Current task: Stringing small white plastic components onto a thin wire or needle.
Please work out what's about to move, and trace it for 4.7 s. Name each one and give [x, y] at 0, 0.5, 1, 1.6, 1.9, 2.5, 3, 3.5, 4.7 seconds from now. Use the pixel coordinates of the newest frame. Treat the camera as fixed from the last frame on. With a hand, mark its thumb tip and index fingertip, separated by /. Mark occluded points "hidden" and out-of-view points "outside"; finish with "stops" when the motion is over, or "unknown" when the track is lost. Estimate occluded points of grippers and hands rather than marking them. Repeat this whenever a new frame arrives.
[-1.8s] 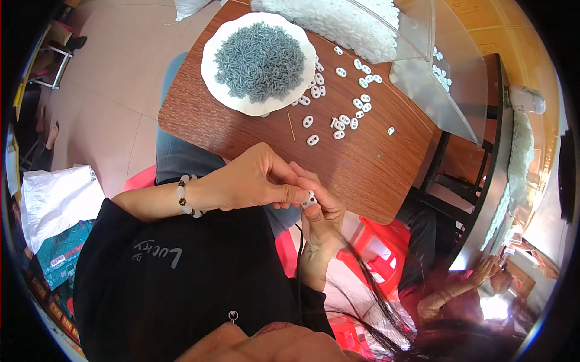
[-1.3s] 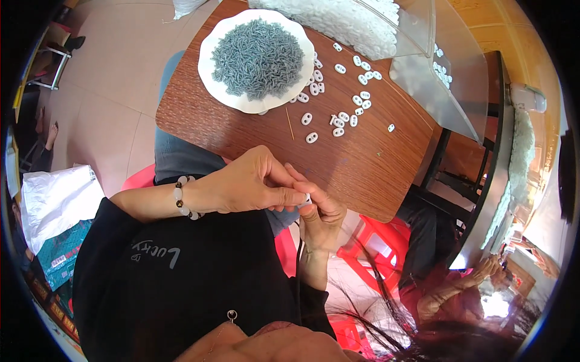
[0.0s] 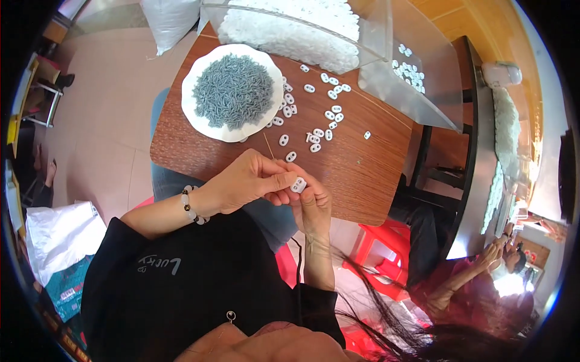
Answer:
white plastic two-hole cord lock: [298, 185] [296, 182] [293, 184] [299, 177] [305, 168] [441, 96] hidden hidden hidden
left hand: [295, 177]/[299, 191] [291, 176]/[294, 186] [289, 179]/[292, 189] [293, 173]/[298, 181] [290, 169]/[299, 178] [257, 177]/[267, 182] [259, 185]/[264, 195] [261, 183]/[267, 192] [238, 98]/[235, 92]
right hand: [313, 193]/[291, 166] [312, 188]/[288, 162] [302, 186]/[282, 165] [308, 179]/[290, 160] [309, 174]/[303, 154] [439, 91]/[446, 96] [346, 131]/[347, 128] [342, 131]/[340, 124] [340, 125]/[342, 120]

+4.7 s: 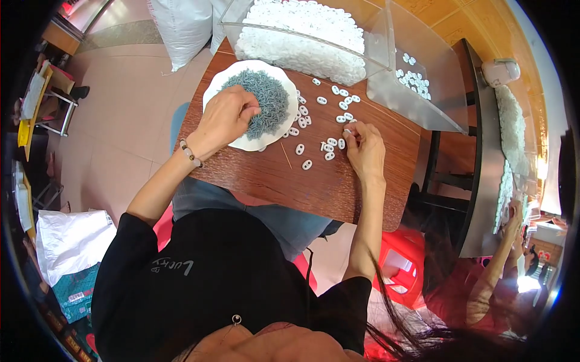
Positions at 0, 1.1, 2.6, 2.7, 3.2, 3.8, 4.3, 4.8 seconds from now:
small white plastic cord lock insert: [347, 132] hidden [306, 172] stops
left hand: [255, 111]/[252, 105] [254, 104]/[252, 104] [290, 165]/[289, 173] [289, 164]/[289, 172] [292, 170]/[291, 173] stops
right hand: [350, 134]/[352, 130] [323, 151]/[326, 146] [304, 177]/[304, 173] stops

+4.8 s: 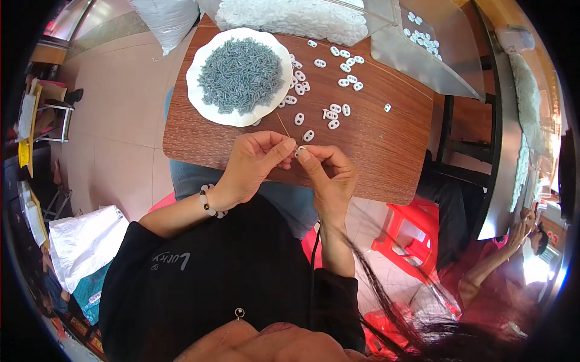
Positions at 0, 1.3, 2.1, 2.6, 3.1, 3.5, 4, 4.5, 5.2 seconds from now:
small white plastic cord lock insert: [300, 151] [300, 152] [297, 154] [298, 153] [299, 155] [296, 155] [340, 168] [341, 178] [342, 172]
white oval plastic cord lock shell: [352, 79] [352, 79] [352, 79] [352, 79] [352, 79] [352, 79] [352, 79] [353, 76] [331, 105]
small gray metal spring: [295, 149] [295, 150] hidden hidden [295, 150] [294, 150] [337, 162] [338, 173] [339, 166]
left hand: [290, 144]/[295, 148] [286, 145]/[292, 147] [292, 149]/[294, 150] [290, 146]/[295, 151] [283, 141]/[294, 153] [286, 144]/[294, 153] [331, 81]/[330, 76] [348, 83]/[345, 76] [328, 98]/[330, 102]
right hand: [304, 155]/[306, 151] [306, 155]/[305, 150] [303, 156]/[304, 154] [304, 155]/[304, 155] [305, 157]/[306, 155] [303, 156]/[304, 154] [345, 170]/[345, 167] [346, 180]/[346, 179] [347, 174]/[346, 171]

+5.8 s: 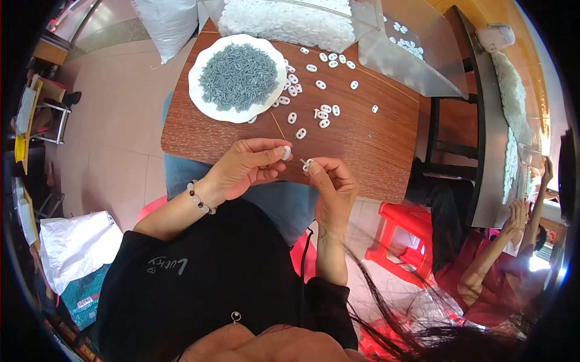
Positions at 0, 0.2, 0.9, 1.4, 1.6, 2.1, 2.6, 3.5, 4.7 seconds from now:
small white plastic cord lock insert: [307, 166] [302, 167] [298, 167] [296, 166] [295, 167] [294, 171] [293, 178] [289, 192] [299, 170]
white oval plastic cord lock shell: [286, 153] [287, 156] [287, 158] [287, 158] [286, 160] [288, 167] [289, 174] [288, 190] [296, 169]
left hand: [279, 149]/[288, 146] [279, 152]/[287, 151] [280, 157]/[286, 154] [282, 160]/[287, 154] [280, 160]/[286, 156] [282, 169]/[287, 160] [282, 173]/[289, 171] [285, 194]/[285, 199] [292, 161]/[297, 177]
right hand: [315, 166]/[315, 163] [308, 168]/[308, 164] [303, 169]/[305, 165] [300, 168]/[303, 165] [298, 169]/[302, 166] [298, 172]/[302, 170] [292, 182]/[299, 166] [290, 200]/[278, 179] [313, 173]/[291, 152]

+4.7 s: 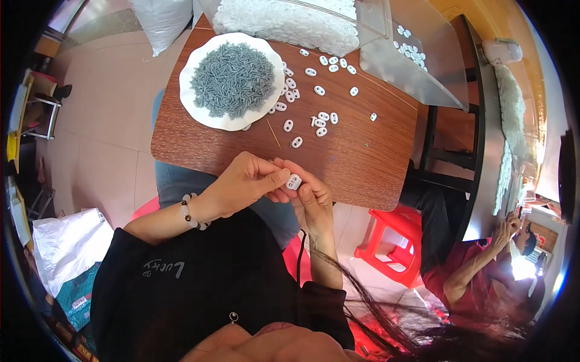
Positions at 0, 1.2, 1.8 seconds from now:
small white plastic cord lock insert: [295, 183] [296, 174] [322, 133]
white oval plastic cord lock shell: [293, 182] [294, 173] [320, 131]
left hand: [289, 174]/[293, 189] [290, 168]/[295, 177] [300, 134]/[316, 142]
right hand: [310, 186]/[287, 162] [304, 188]/[300, 160] [339, 136]/[342, 127]

